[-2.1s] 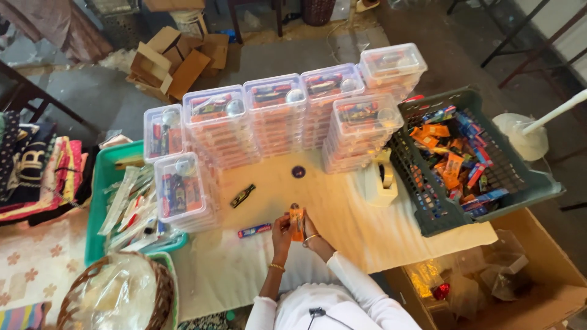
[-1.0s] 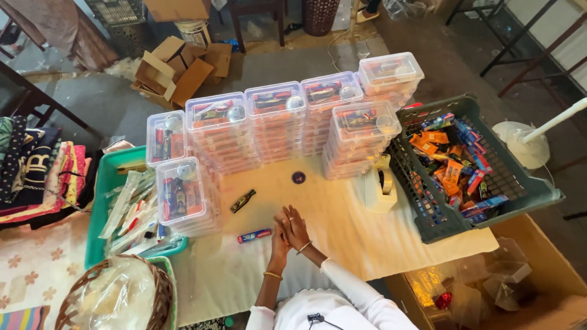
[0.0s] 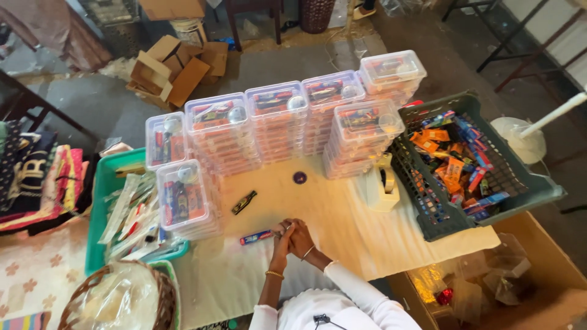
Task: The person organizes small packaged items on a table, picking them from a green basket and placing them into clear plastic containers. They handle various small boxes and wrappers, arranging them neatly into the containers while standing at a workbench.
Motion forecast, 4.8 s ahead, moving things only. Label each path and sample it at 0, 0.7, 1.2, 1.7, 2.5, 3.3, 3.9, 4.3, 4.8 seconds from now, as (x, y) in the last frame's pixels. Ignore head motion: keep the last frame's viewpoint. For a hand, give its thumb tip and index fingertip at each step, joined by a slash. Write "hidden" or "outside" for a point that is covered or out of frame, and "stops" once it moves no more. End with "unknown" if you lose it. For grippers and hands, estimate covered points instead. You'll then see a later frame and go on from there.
small orange packet: hidden hidden hidden hidden (276, 236) (271, 230) (254, 206) stops
small round purple and silver tin: (299, 177) (299, 177) (299, 177) (299, 177) (299, 177) (299, 177) (292, 181) (288, 183) (286, 206)
small brown cloth: hidden hidden hidden hidden (278, 224) (312, 221) (283, 183) (282, 193) (289, 214)
left hand: (291, 226)/(289, 228) (287, 226)/(289, 226) (282, 226)/(283, 227) (275, 224)/(280, 228) (282, 227)/(283, 231) (274, 233)/(267, 226) (264, 235)/(256, 228) (275, 233)/(268, 225) (292, 246)/(288, 237)
right hand: (282, 237)/(279, 224) (279, 236)/(276, 228) (281, 234)/(276, 222) (280, 230)/(277, 219) (283, 228)/(285, 221) (314, 214)/(312, 224) (286, 187)/(288, 176) (286, 202)/(287, 189) (291, 227)/(289, 210)

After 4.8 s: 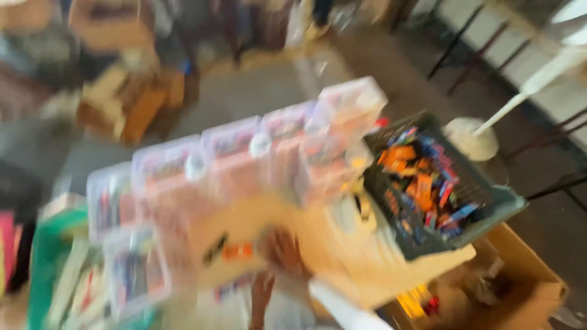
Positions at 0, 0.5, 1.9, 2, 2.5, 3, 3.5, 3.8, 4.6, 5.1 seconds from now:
small round purple and silver tin: (265, 240) (265, 272) (260, 275) (258, 279) (267, 274) (267, 285) (265, 279) (263, 277) stops
small brown cloth: (269, 242) (265, 264) (258, 254) (253, 257) (263, 258) (261, 267) (263, 267) (262, 266) (260, 260) (264, 255)
left hand: (274, 274)/(269, 264) (251, 265)/(264, 258) (249, 260)/(255, 257) (245, 258)/(255, 255) (257, 263)/(262, 262) (253, 269)/(262, 261) (255, 266)/(264, 258) (257, 261)/(264, 255) (253, 260)/(258, 257) (259, 259)/(262, 252)
right hand: (271, 255)/(268, 237) (265, 267)/(266, 266) (264, 267)/(257, 258) (265, 270)/(257, 259) (272, 266)/(267, 258) (271, 275)/(259, 266) (274, 268)/(263, 259) (264, 267)/(254, 257) (262, 262)/(255, 254) (267, 260)/(261, 252)

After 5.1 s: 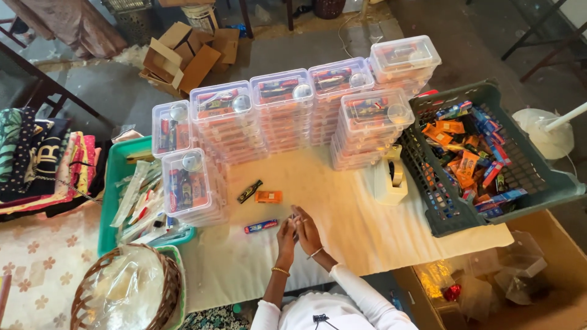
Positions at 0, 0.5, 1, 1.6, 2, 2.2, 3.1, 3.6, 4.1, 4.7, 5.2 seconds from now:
left hand: (291, 220)/(295, 216) (298, 230)/(301, 224) (293, 225)/(295, 220) (290, 219)/(297, 218) (286, 220)/(294, 216) (284, 219)/(294, 215) (289, 216)/(300, 210) (294, 218)/(301, 213) (289, 214)/(298, 213) (293, 215)/(302, 211) (297, 218)/(302, 216)

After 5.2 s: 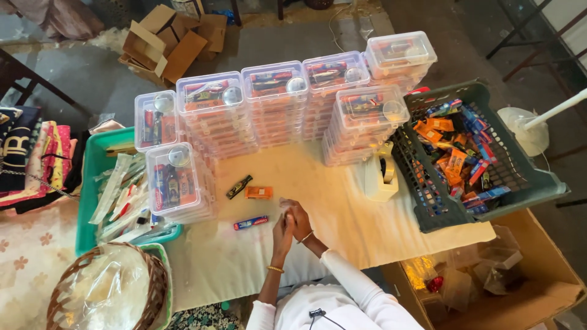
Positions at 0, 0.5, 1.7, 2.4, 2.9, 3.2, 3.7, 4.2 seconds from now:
small round purple and silver tin: hidden (293, 210) (287, 226) (286, 218) (292, 222) (295, 225) (268, 214) (266, 210)
small brown cloth: (286, 205) (295, 203) (289, 205) (290, 208) (287, 208) (295, 209) (319, 192) (319, 192)
left hand: (287, 214)/(292, 213) (294, 215)/(296, 209) (284, 215)/(289, 212) (287, 214)/(290, 210) (279, 206)/(287, 210) (295, 221)/(295, 216) (274, 216)/(266, 207) (277, 223)/(270, 215)
right hand: (286, 214)/(281, 207) (302, 201)/(294, 203) (288, 214)/(287, 201) (291, 203)/(287, 203) (286, 209)/(285, 200) (293, 202)/(293, 209) (319, 202)/(336, 187) (375, 256)/(376, 251)

